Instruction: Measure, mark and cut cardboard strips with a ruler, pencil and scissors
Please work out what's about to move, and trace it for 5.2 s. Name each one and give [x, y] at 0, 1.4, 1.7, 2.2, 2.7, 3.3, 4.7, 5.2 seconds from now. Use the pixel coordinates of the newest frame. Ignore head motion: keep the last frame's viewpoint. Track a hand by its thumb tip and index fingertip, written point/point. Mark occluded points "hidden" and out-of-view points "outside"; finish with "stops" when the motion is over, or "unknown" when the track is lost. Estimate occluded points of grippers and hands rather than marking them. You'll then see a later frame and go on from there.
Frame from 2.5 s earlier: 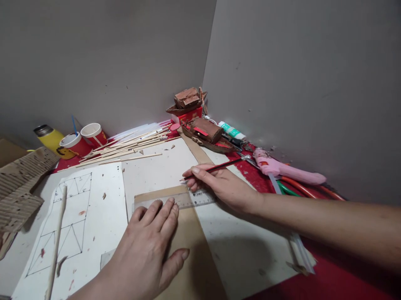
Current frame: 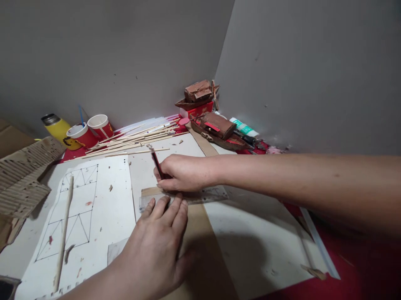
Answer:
metal ruler: [187, 198] [185, 197] [186, 199] [198, 194] [280, 191] [272, 156] [181, 235] [180, 238]
red and black pencil: [159, 168] [233, 181] [211, 203] [234, 233] [333, 235] [350, 271] [239, 295] [226, 254]
rectangular cardboard sheet: [197, 248] [197, 248] [197, 248] [197, 248] [182, 282] [200, 299] [194, 244] [194, 244]
left hand: [192, 249]/[186, 203] [194, 248]/[184, 200] [170, 229]/[166, 193] [134, 211]/[130, 199] [132, 269]/[130, 221] unknown
right hand: [162, 185]/[167, 190] [209, 179]/[197, 177] [211, 206]/[200, 198] [223, 234]/[217, 207] [311, 230]/[266, 186] [323, 253]/[279, 195] [212, 275]/[197, 238] [210, 247]/[201, 211]

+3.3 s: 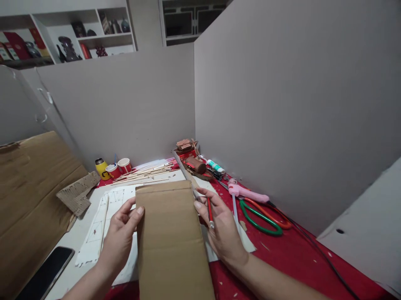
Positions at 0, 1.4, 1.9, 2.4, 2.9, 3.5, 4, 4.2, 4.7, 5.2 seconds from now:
metal ruler: [187, 174] [169, 227] [169, 231] [169, 232] [168, 231] stops
red and black pencil: [210, 211] [191, 248] [191, 235] [190, 239] [189, 241] [211, 219] [216, 245] [218, 250] [208, 275] [214, 289]
rectangular cardboard sheet: [171, 246] [176, 234] stops
left hand: [145, 208]/[143, 194] [170, 233]/[169, 215] [174, 239]/[169, 211] [174, 243]/[169, 212] [172, 240]/[169, 211] [173, 241]/[168, 210] [173, 240]/[169, 210] [173, 240]/[169, 210] [174, 243]/[169, 211] [174, 244]/[169, 211]
right hand: [195, 200]/[197, 190] [180, 239]/[175, 223] [183, 232]/[181, 213] [185, 235]/[180, 215] [184, 236]/[179, 215] [189, 209]/[182, 214] [183, 245]/[192, 252] [185, 250]/[194, 260] [178, 267]/[177, 276] [181, 272]/[180, 282]

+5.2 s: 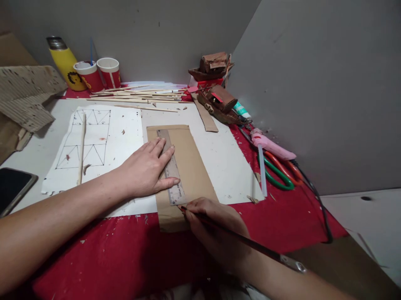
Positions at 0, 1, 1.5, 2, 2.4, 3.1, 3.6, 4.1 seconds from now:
metal ruler: [171, 167] [171, 166] [184, 166] [186, 163] stops
red and black pencil: [239, 238] [273, 199] [269, 194] [267, 194] [284, 200] [256, 220] [259, 227] [263, 226]
left hand: [176, 182]/[172, 147] [176, 180]/[171, 146] [189, 176]/[184, 145] [192, 174]/[189, 144] stops
right hand: [189, 213]/[187, 222] [218, 184]/[218, 188] [220, 180]/[216, 189] [227, 178]/[215, 190] [231, 185]/[227, 194] [216, 204]/[213, 212] [216, 204]/[217, 214] [221, 202]/[223, 215]

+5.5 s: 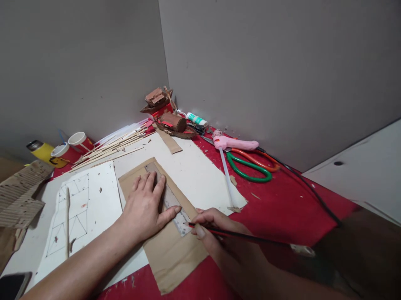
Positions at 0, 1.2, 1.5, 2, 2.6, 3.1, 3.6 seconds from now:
red and black pencil: [247, 238] [293, 235] [282, 236] [267, 235] [270, 235] [259, 235] [265, 232]
right hand: [197, 224]/[193, 233] [219, 214]/[218, 221] [217, 218]/[219, 228] [211, 221]/[210, 235] [210, 224]/[208, 234] [208, 228]/[208, 238] [211, 223]/[213, 236]

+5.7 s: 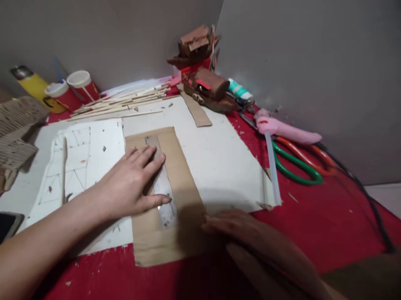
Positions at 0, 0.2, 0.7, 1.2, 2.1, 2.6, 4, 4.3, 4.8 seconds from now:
metal ruler: [162, 179] [162, 183] [162, 183] [167, 183] [181, 185] [182, 182] stops
red and black pencil: [269, 268] [313, 299] [316, 298] [307, 266] [284, 251] [273, 243] [282, 282] [283, 284] [287, 287]
left hand: [166, 200]/[164, 158] [168, 206]/[165, 159] [170, 206]/[166, 158] [173, 204]/[167, 156] [186, 206]/[179, 155] [191, 206]/[179, 157] [188, 201]/[179, 155] stops
right hand: [225, 241]/[209, 229] [229, 240]/[209, 228] [225, 236]/[209, 224] [235, 218]/[214, 206] unknown

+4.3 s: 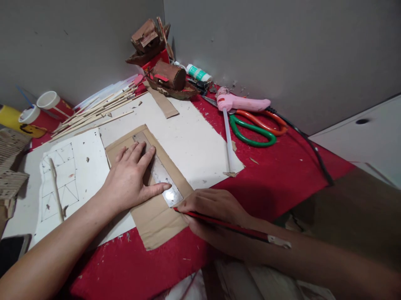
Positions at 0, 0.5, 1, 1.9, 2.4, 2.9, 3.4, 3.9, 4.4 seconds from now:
red and black pencil: [231, 227] [233, 228] [231, 227] [237, 224] [231, 228] [235, 235] [244, 230] [250, 226] [257, 224]
left hand: [168, 186]/[154, 148] [168, 186]/[154, 149] [167, 187]/[153, 149] [168, 186]/[153, 148] [171, 196]/[153, 148] unknown
right hand: [190, 213]/[181, 219] [189, 212]/[181, 218] [187, 212]/[180, 217] [186, 211]/[186, 216] [184, 213]/[180, 216] [187, 212]/[183, 218] [192, 207]/[188, 212] [196, 203]/[193, 210] [199, 202]/[196, 208]

